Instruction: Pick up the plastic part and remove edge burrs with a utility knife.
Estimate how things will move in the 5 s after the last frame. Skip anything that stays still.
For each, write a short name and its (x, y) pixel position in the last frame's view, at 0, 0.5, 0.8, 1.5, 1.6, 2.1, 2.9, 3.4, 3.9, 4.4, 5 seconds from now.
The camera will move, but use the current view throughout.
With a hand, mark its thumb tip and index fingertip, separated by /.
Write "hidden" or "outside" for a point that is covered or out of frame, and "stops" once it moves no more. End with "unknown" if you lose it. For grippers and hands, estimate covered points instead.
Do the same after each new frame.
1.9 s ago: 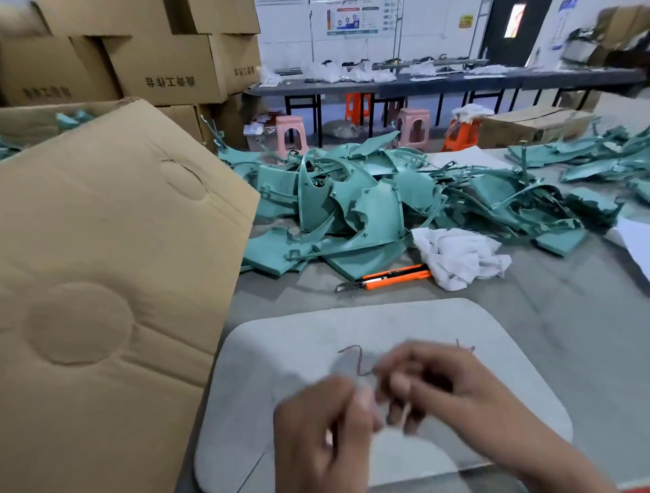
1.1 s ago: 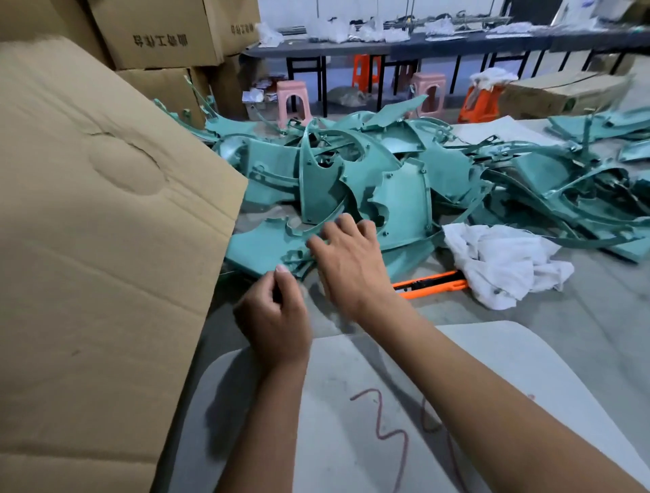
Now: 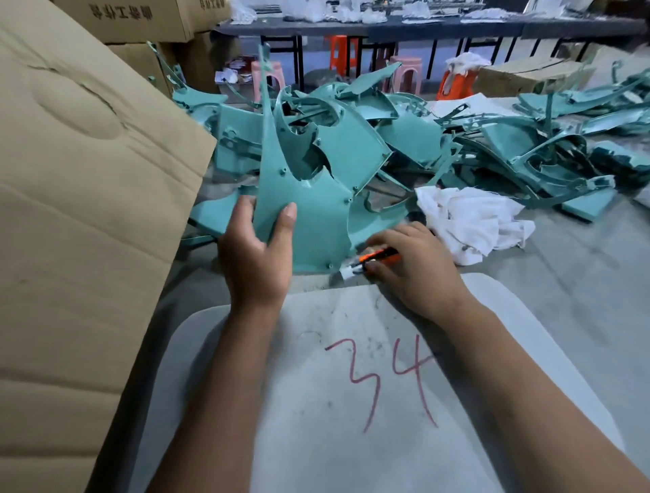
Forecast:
teal curved plastic part: (305, 215) (286, 266) (285, 264) (274, 253) (270, 251) (302, 225) (290, 232) (287, 235) (283, 237) (305, 234) (315, 236)
orange and black utility knife: (380, 258) (381, 235) (367, 231) (392, 212) (382, 217) (403, 234) (377, 239) (371, 242) (385, 232) (411, 228) (395, 246)
left hand: (285, 201)/(275, 200) (253, 225)/(256, 258) (259, 214)/(284, 257) (292, 263)/(294, 280) (298, 267)/(307, 278) (236, 197)/(325, 245) (303, 261)/(305, 246) (302, 262)/(298, 248) (298, 263)/(291, 246) (309, 266)/(313, 244) (311, 266)/(315, 249)
right hand: (370, 264)/(370, 246) (376, 245)/(389, 229) (359, 233)/(367, 235) (391, 210)/(406, 226) (375, 218)/(392, 233) (402, 231)/(413, 247) (382, 242)/(376, 236) (373, 242)/(367, 235) (379, 232)/(375, 229) (409, 231)/(404, 229) (400, 247)/(390, 231)

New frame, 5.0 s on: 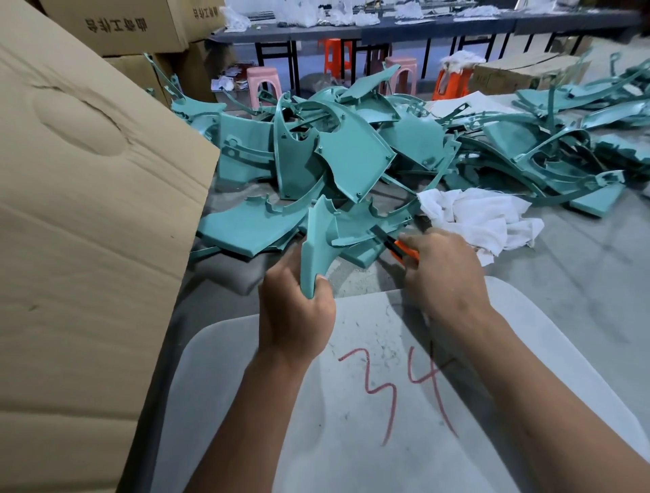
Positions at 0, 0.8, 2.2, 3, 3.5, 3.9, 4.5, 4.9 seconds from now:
teal curved plastic part: (321, 242) (316, 241) (299, 249) (311, 241) (338, 242) (338, 242) (342, 243) (348, 246)
orange and black utility knife: (403, 250) (401, 243) (371, 257) (367, 286) (376, 275) (385, 290) (379, 284) (374, 264)
left hand: (320, 274)/(324, 258) (318, 274)/(316, 243) (314, 269)/(302, 254) (321, 270)/(316, 248) (337, 271)/(332, 229) (332, 271)/(336, 225) (335, 275)/(340, 225) (336, 277)/(339, 222)
right hand: (408, 251)/(397, 235) (400, 245)/(390, 228) (376, 258)/(360, 238) (364, 272)/(353, 272) (371, 246)/(365, 231) (372, 260)/(364, 253) (372, 251)/(363, 244) (374, 243)/(369, 226)

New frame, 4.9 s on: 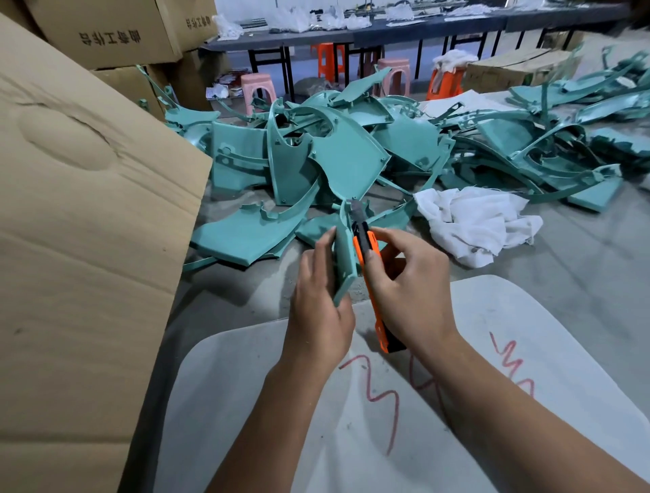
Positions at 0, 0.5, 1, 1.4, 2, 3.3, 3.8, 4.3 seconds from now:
teal curved plastic part: (344, 252) (337, 252) (341, 250) (326, 253) (326, 256) (326, 251) (345, 238) (270, 211)
orange and black utility knife: (372, 269) (367, 267) (367, 260) (360, 235) (369, 235) (390, 232) (422, 258) (388, 243)
left hand: (334, 284)/(335, 229) (325, 290)/(324, 228) (328, 291)/(326, 231) (321, 284)/(319, 232) (319, 281)/(325, 229) (311, 254)/(314, 219) (280, 253)/(265, 201) (281, 238)/(270, 211)
right hand: (371, 248)/(365, 231) (368, 245)/(362, 223) (370, 240)/(367, 219) (369, 233)/(358, 208) (382, 235)/(370, 207) (400, 230)/(384, 207) (380, 239)/(392, 214) (376, 236)/(376, 256)

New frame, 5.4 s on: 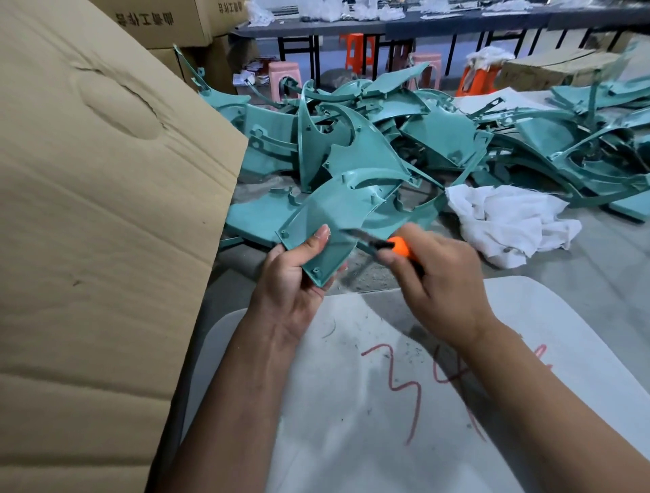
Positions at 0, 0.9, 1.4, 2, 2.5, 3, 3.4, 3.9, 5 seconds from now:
teal curved plastic part: (330, 219) (328, 217) (345, 199) (347, 227) (331, 216) (328, 229) stops
orange and black utility knife: (398, 247) (442, 218) (422, 226) (419, 251) (435, 225) (429, 248) (412, 250) (416, 228) (405, 235)
left hand: (327, 236)/(329, 224) (323, 233)/(327, 222) (346, 232)/(336, 212) (339, 249)/(334, 227) (323, 230)/(315, 216) (314, 239)/(316, 225) (316, 242)/(319, 223) (318, 243)/(322, 226) (318, 245)/(324, 227)
right hand: (384, 240)/(405, 258) (429, 207)/(446, 237) (391, 236)/(424, 255) (389, 255)/(418, 267) (417, 217)/(444, 252) (411, 239)/(431, 272) (398, 238)/(419, 272) (403, 217)/(421, 253) (408, 219)/(412, 261)

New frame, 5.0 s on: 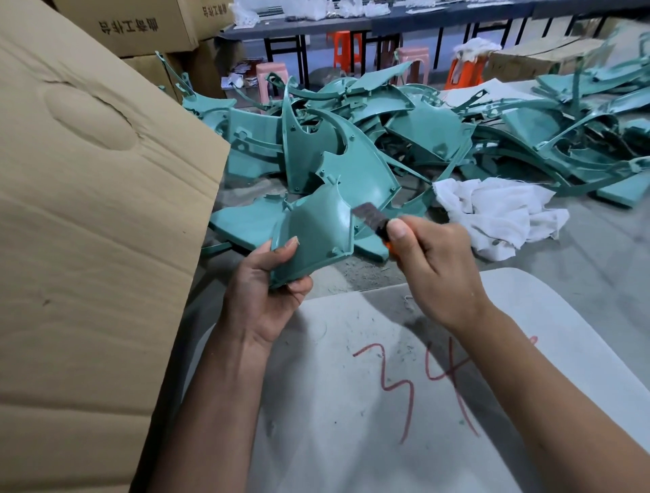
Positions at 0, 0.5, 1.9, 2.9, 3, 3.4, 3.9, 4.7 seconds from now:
teal curved plastic part: (315, 230) (326, 224) (311, 215) (315, 208) (312, 206) (317, 209) (319, 211) (319, 216)
orange and black utility knife: (390, 234) (433, 207) (398, 235) (360, 260) (390, 235) (372, 252) (370, 260) (430, 220)
left hand: (303, 248)/(310, 229) (308, 245)/(308, 219) (290, 218)/(293, 225) (287, 212)/(291, 222) (283, 211)/(286, 219) (285, 214)/(291, 223) (291, 215)/(301, 229) (291, 217)/(300, 225)
right hand: (392, 218)/(399, 259) (439, 192)/(435, 235) (385, 226)/(409, 265) (343, 256)/(375, 274) (372, 231)/(399, 260) (354, 247)/(382, 272) (353, 256)/(384, 279) (411, 213)/(424, 252)

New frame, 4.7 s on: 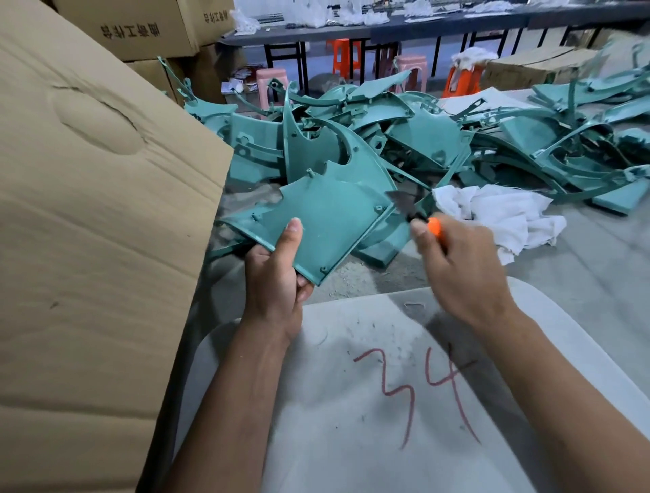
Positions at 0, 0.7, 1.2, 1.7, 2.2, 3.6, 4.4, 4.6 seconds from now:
teal curved plastic part: (322, 221) (371, 242) (360, 208) (368, 226) (370, 220) (352, 243) (318, 254) (314, 256)
orange and black utility knife: (431, 226) (451, 225) (448, 238) (373, 261) (375, 251) (427, 223) (384, 242) (384, 248)
left hand: (294, 222)/(303, 229) (357, 244)/(369, 240) (338, 231)/(341, 211) (339, 243)/(336, 261) (348, 238)/(341, 237) (334, 247)/(330, 238) (274, 261)/(275, 255) (277, 266)/(271, 259)
right hand: (412, 219)/(425, 257) (423, 206)/(428, 228) (409, 219)/(416, 232) (368, 252)/(386, 285) (370, 243)/(386, 275) (423, 215)/(427, 247) (376, 238)/(395, 262) (374, 243)/(399, 269)

